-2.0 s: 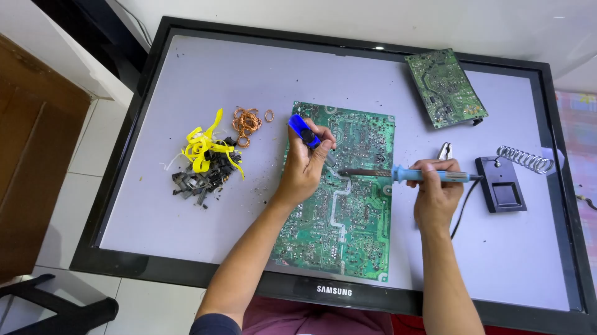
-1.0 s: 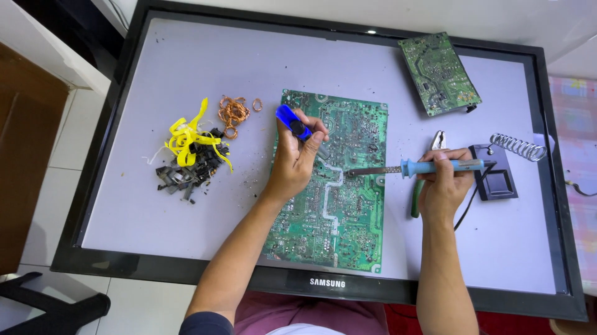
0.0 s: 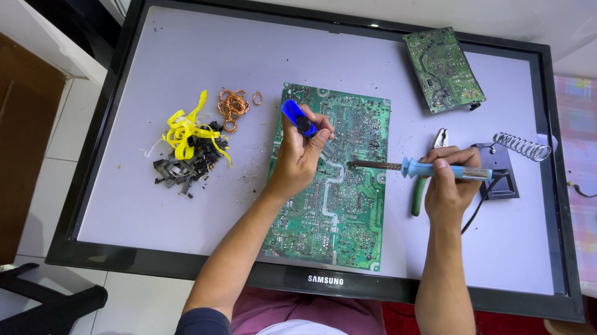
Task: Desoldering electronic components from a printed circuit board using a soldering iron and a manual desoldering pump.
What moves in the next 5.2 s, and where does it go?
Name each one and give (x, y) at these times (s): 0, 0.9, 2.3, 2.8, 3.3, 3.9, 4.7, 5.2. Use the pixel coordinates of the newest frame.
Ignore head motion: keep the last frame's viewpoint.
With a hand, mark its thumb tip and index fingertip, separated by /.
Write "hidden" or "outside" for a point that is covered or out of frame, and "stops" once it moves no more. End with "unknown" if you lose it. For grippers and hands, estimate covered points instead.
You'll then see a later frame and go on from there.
light blue soldering iron: (420, 168) (423, 173) (434, 161) (427, 160) (426, 160) (425, 162) (435, 165) (437, 160)
blue desoldering pump: (306, 127) (334, 130) (348, 159) (328, 157) (327, 161) (335, 142) (351, 141) (337, 154)
left hand: (325, 130)/(315, 123) (353, 134)/(346, 126) (351, 163)/(373, 160) (334, 161)/(354, 160) (330, 165)/(347, 166) (338, 146)/(357, 146) (368, 148)/(369, 136) (354, 166)/(357, 160)
right hand: (440, 155)/(446, 163) (442, 158)/(457, 157) (460, 144)/(471, 143) (454, 143)/(462, 145) (449, 144)/(459, 145) (437, 149)/(461, 147) (458, 142)/(473, 146) (463, 141)/(475, 146)

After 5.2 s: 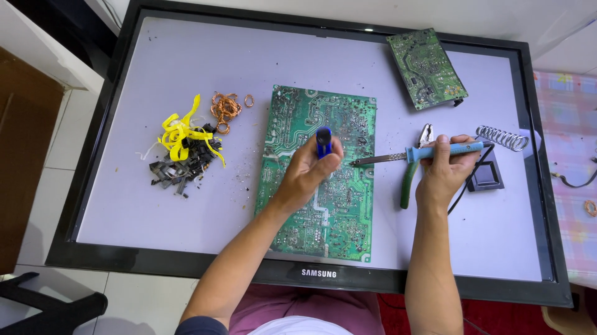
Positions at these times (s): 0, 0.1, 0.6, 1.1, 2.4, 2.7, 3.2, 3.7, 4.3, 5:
light blue soldering iron: (422, 154) (420, 155) (424, 157) (422, 161) (428, 173) (435, 170) (428, 166) (425, 165) (426, 166) (400, 167)
blue desoldering pump: (324, 149) (324, 157) (341, 165) (334, 147) (358, 136) (337, 134) (338, 153) (338, 154) (309, 150) (314, 147)
left hand: (339, 159)/(343, 155) (328, 160)/(338, 175) (346, 171)/(357, 182) (340, 152)/(355, 153) (373, 145)/(369, 142) (356, 144)/(357, 140) (342, 154)/(345, 174) (342, 160)/(358, 159) (314, 151)/(329, 158) (316, 148)/(334, 155)
right hand: (446, 134)/(457, 139) (443, 135)/(455, 139) (450, 136)/(462, 141) (432, 149)/(455, 147) (451, 154)/(463, 162) (462, 154)/(469, 162) (453, 151)/(461, 159) (447, 148)/(459, 156) (448, 152)/(458, 163) (391, 159)/(404, 161)

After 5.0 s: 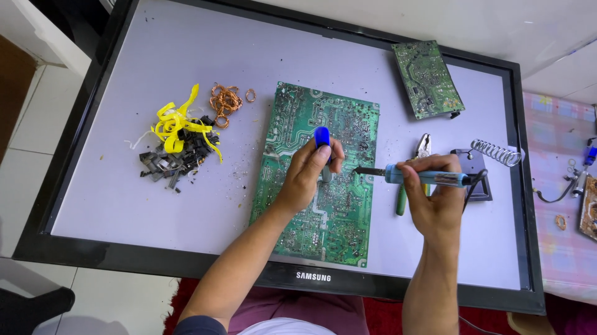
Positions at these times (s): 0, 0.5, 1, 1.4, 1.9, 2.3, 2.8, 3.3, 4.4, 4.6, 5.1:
light blue soldering iron: (408, 175) (414, 161) (431, 176) (431, 175) (425, 168) (423, 168) (425, 172) (431, 178) stops
blue desoldering pump: (324, 149) (345, 125) (355, 124) (368, 136) (325, 156) (345, 164) (344, 160) (337, 161) (340, 136) (348, 130) (359, 128)
left hand: (327, 150)/(343, 158) (364, 134)/(362, 126) (374, 132)/(370, 127) (383, 148)/(381, 143) (326, 153)/(340, 175) (350, 168)/(357, 187) (350, 165)/(366, 166) (343, 169)/(356, 173) (344, 134)/(359, 142) (352, 128)/(367, 137) (364, 127)/(377, 134)
right hand: (400, 166)/(413, 169) (424, 142)/(437, 156) (441, 158)/(447, 166) (446, 156)/(448, 165) (444, 153)/(447, 161) (437, 156)/(450, 163) (437, 157)/(453, 165) (456, 162)/(459, 171) (451, 164)/(454, 172) (450, 164)/(454, 172) (456, 164)/(458, 173)

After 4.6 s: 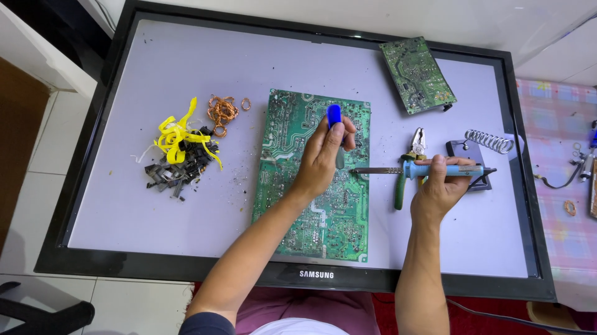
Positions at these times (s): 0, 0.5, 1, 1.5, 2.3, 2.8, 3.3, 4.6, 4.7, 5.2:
light blue soldering iron: (421, 170) (425, 171) (424, 169) (409, 166) (414, 169) (415, 170) (421, 172) (412, 171) stops
blue desoldering pump: (336, 129) (347, 127) (355, 132) (315, 159) (342, 161) (320, 145) (343, 139) (346, 153) (348, 153) (325, 133)
left hand: (340, 127)/(355, 135) (352, 126)/(365, 131) (368, 141)/(370, 135) (315, 154)/(331, 175) (345, 166)/(358, 169) (328, 150)/(339, 149) (362, 145)/(362, 137) (347, 160)/(357, 162) (348, 158)/(360, 155) (347, 143)/(342, 131)
right hand: (441, 155)/(446, 163) (447, 155)/(451, 164) (445, 153)/(449, 162) (423, 153)/(432, 160) (430, 154)/(438, 160) (431, 153)/(438, 164) (445, 150)/(453, 162) (430, 156)/(439, 163) (429, 156)/(439, 162) (426, 160)/(442, 162)

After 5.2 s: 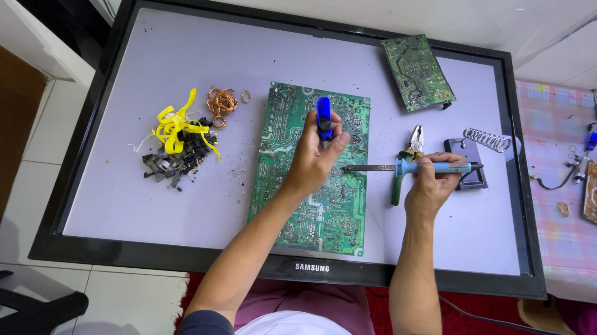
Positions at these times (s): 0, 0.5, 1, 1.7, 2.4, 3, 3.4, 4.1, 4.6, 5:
blue desoldering pump: (325, 126) (339, 126) (338, 129) (329, 129) (330, 144) (321, 135) (343, 126) (346, 130) (309, 150) (322, 159)
left hand: (347, 136)/(342, 124) (356, 134)/(352, 124) (357, 136)/(353, 127) (347, 138)/(346, 136) (336, 149)/(344, 163) (326, 139)/(338, 142) (358, 136)/(358, 127) (360, 139)/(361, 134) (309, 146)/(322, 166) (325, 156)/(327, 181)
right hand: (424, 156)/(440, 159) (428, 156)/(442, 161) (426, 155)/(441, 159) (438, 153)/(446, 160) (429, 153)/(443, 160) (424, 158)/(444, 162) (434, 154)/(446, 161) (440, 153)/(449, 159) (416, 152)/(429, 152) (424, 152)/(437, 154)

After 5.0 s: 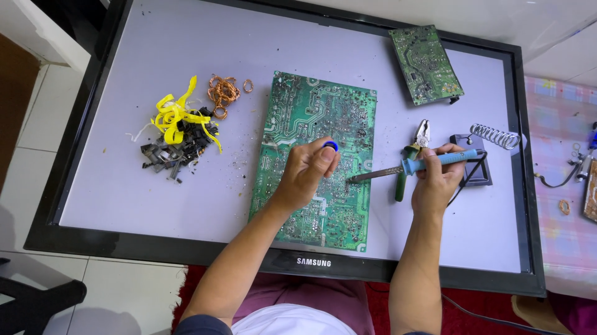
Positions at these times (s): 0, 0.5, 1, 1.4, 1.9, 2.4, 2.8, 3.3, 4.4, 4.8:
light blue soldering iron: (418, 165) (416, 165) (414, 166) (413, 165) (414, 166) (427, 170) (434, 168) (424, 167) (422, 176) (422, 190)
blue desoldering pump: (328, 154) (327, 145) (305, 141) (301, 137) (345, 134) (345, 136) (353, 152) (323, 157) (317, 136) (342, 138)
left hand: (333, 151)/(333, 176) (329, 147)/(345, 147) (309, 144)/(323, 146) (303, 140)/(320, 139) (348, 139)/(365, 135) (349, 141)/(364, 139) (367, 162)/(371, 147) (339, 169)/(340, 171) (338, 148)/(337, 136) (361, 148)/(361, 135)
right hand: (431, 148)/(444, 151) (431, 148)/(441, 152) (425, 148)/(440, 151) (421, 151)/(441, 151) (419, 155)/(442, 151) (438, 151)/(457, 155) (447, 151)/(463, 157) (439, 149)/(455, 154) (424, 164)/(446, 167) (427, 183)/(447, 182)

